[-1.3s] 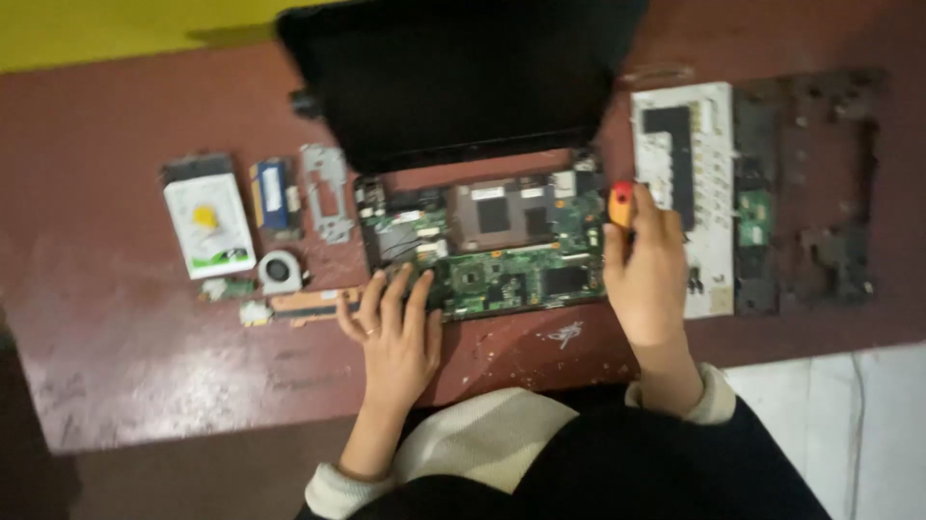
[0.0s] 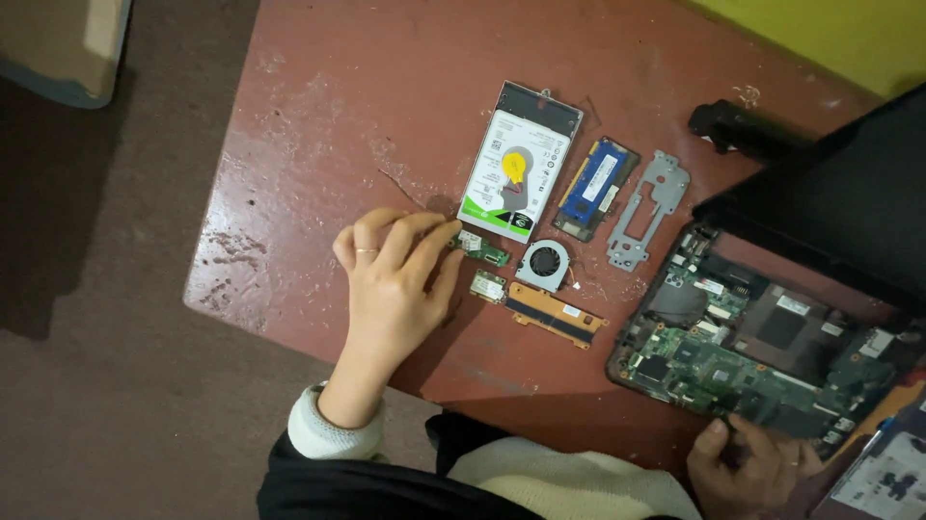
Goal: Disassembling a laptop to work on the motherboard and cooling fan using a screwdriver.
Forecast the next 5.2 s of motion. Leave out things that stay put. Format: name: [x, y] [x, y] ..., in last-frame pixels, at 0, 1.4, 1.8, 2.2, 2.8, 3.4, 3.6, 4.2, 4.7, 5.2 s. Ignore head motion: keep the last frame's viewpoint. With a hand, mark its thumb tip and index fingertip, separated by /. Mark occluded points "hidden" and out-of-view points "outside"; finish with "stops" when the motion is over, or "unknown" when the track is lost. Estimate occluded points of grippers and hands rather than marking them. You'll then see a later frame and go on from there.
small green circuit board with white label: [479, 247] [756, 482] [701, 464] [633, 384] [669, 358] [659, 362] [653, 363] [666, 372] stops
tiny white connector piece: hidden hidden hidden hidden hidden hidden hidden [714, 465] [693, 479] [668, 448]
left hand: [454, 250]/[456, 223] [696, 458]/[688, 464] [684, 464]/[689, 435] [609, 362]/[636, 354] [656, 354]/[677, 327] [623, 384]/[665, 343] [617, 382]/[663, 341] [727, 485]/[730, 472] [691, 510]/[704, 493] [671, 456]/[674, 441]
right hand: [726, 420]/[738, 422] [722, 462]/[771, 430] [689, 452]/[688, 442] [714, 399]/[705, 385] [710, 376]/[702, 369] [708, 375]/[702, 369] [705, 378]/[714, 371] [678, 457]/[755, 401] [690, 471]/[694, 450] [672, 451]/[676, 455]

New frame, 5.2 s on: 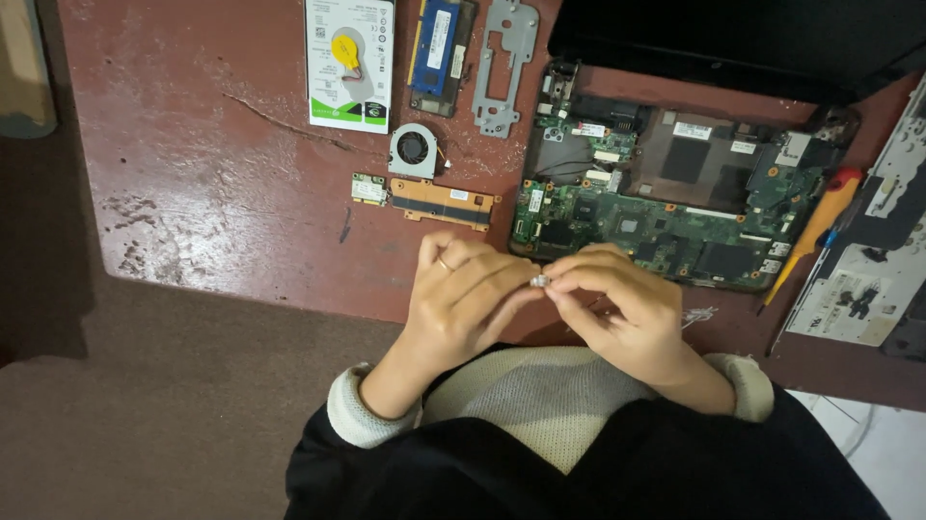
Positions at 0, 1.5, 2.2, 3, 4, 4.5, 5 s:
left hand: [540, 286]/[538, 269] [532, 219]/[523, 222] [533, 221]/[528, 220] [530, 216]/[529, 221] [515, 240]/[518, 230] [510, 246]/[526, 225] [383, 212]/[374, 185]
right hand: [553, 285]/[550, 285] [573, 230]/[565, 213] [572, 229]/[563, 213] [550, 246]/[542, 232] [547, 249]/[530, 227] [561, 242]/[544, 221] [634, 272]/[634, 254]

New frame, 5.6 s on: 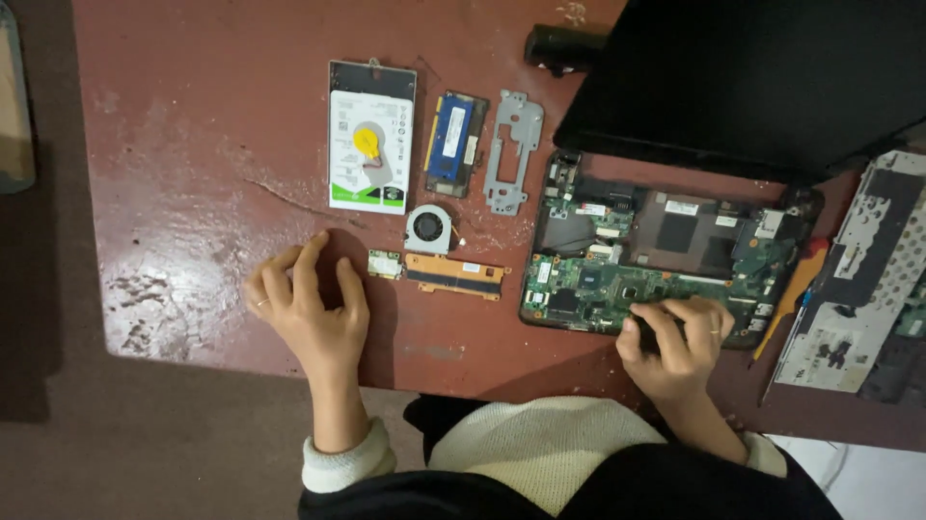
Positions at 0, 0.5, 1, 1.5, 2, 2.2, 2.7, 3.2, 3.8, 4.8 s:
silver cooling fan: [428, 228] [428, 228] [428, 228] [428, 228] [428, 228] [428, 228] [428, 228] [426, 248] [535, 259] [571, 252]
thin black antenna wires: [573, 243] [585, 240] [604, 272] stops
left hand: [345, 256]/[327, 237] [339, 255]/[324, 236] [346, 254]/[329, 235] [575, 346]/[588, 307] [600, 345]/[605, 297] [597, 340]/[600, 299] [423, 283]/[395, 265] [432, 268]/[385, 246] [543, 274]/[524, 230] [573, 249]/[572, 236]
right hand: [626, 318]/[630, 307] [585, 235]/[580, 228] [643, 303]/[635, 295] [646, 312]/[638, 309] [613, 316]/[609, 309] [605, 319]/[601, 307] [598, 324]/[592, 312] [598, 325]/[591, 313] [599, 321]/[590, 310] [606, 316]/[594, 303]

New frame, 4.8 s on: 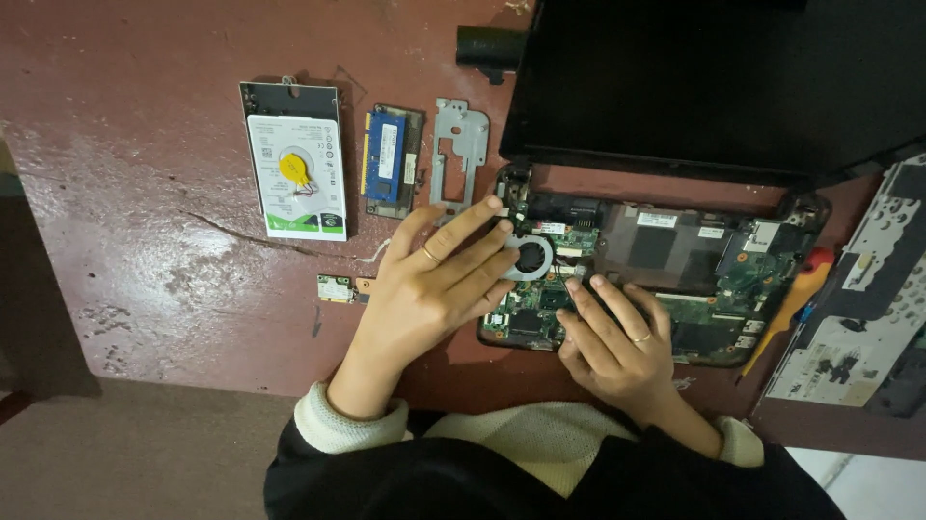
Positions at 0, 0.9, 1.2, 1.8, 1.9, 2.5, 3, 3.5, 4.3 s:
orange screwdriver with red cap: [791, 305] [791, 305] [791, 305] [791, 305] [791, 305] [791, 305] [791, 305] [780, 305] [881, 369]
tiny dark screw: hidden hidden hidden hidden hidden hidden hidden [654, 373] [684, 432]
left hand: [516, 265]/[515, 250] [507, 287]/[509, 257] [391, 270]/[399, 254] [392, 282]/[376, 279] [397, 286]/[381, 283] [415, 273]/[409, 273] [492, 315]/[483, 314] [653, 372]/[650, 357] [661, 424]/[650, 421]
right hand: [572, 326]/[561, 311] [570, 326]/[558, 311] [569, 327]/[560, 312] [564, 331]/[559, 319] [564, 334]/[557, 319] [585, 336]/[571, 321] [607, 396]/[622, 389] [832, 359]/[894, 331] outside

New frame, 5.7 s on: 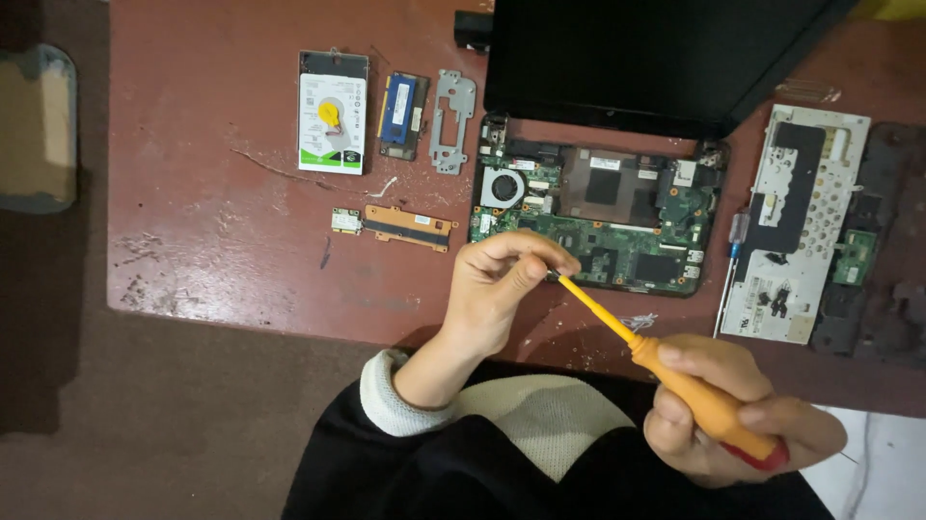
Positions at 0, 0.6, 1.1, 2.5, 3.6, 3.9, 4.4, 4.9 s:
orange screwdriver with red cap: [680, 376] [646, 315] [649, 310] [549, 177] [529, 150] [517, 157] [515, 160] [512, 165]
tiny dark screw: [553, 273] [506, 227] [499, 222] hidden hidden hidden hidden hidden
left hand: [545, 267]/[559, 259] [495, 235]/[509, 215] [506, 241]/[517, 204] [498, 210]/[476, 170] [516, 208]/[512, 90] [494, 168]/[515, 146] [493, 169]/[509, 161] [492, 171]/[514, 154]
right hand: [666, 398]/[748, 399] [635, 329]/[705, 317] [643, 314]/[704, 301] [516, 159]/[539, 144] [491, 135]/[543, 139] [491, 180]/[468, 96] [511, 174]/[467, 143] [502, 176]/[461, 141]

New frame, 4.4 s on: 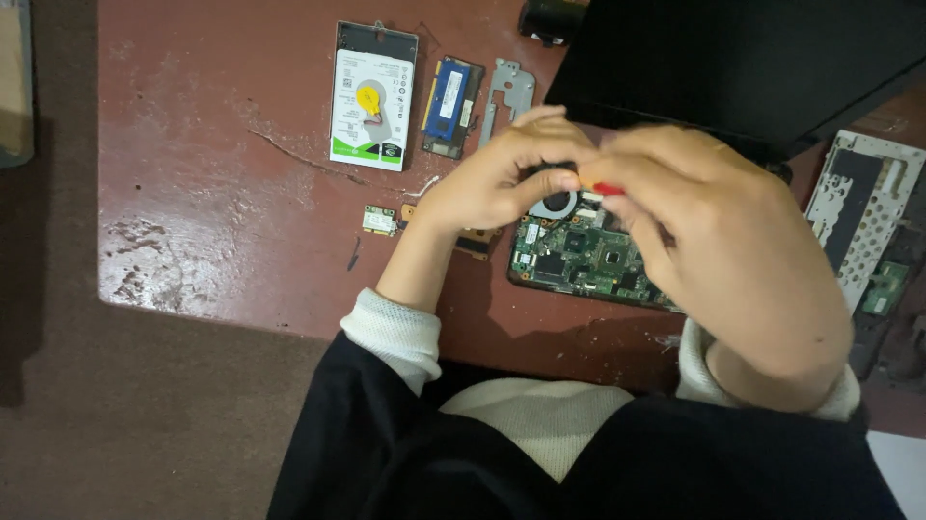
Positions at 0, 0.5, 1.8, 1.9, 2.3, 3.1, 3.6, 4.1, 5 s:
orange screwdriver with red cap: [592, 178] [588, 183] [598, 172] [600, 174] [585, 174] [581, 177] [585, 185] [580, 183] [643, 197]
left hand: [584, 189]/[601, 182] [582, 192]/[608, 175] [588, 229]/[585, 166] [586, 202]/[580, 172] [560, 203]/[606, 157] [583, 209]/[585, 173] [520, 208]/[525, 176] [523, 201]/[526, 177] [430, 202]/[426, 193]
right hand: [621, 202]/[582, 165] [612, 203]/[576, 163] [577, 162]/[636, 178] [566, 161]/[646, 189] [585, 180]/[601, 151] [565, 177]/[621, 174] [588, 199]/[573, 179] [575, 190]/[578, 172] [657, 199]/[706, 165]

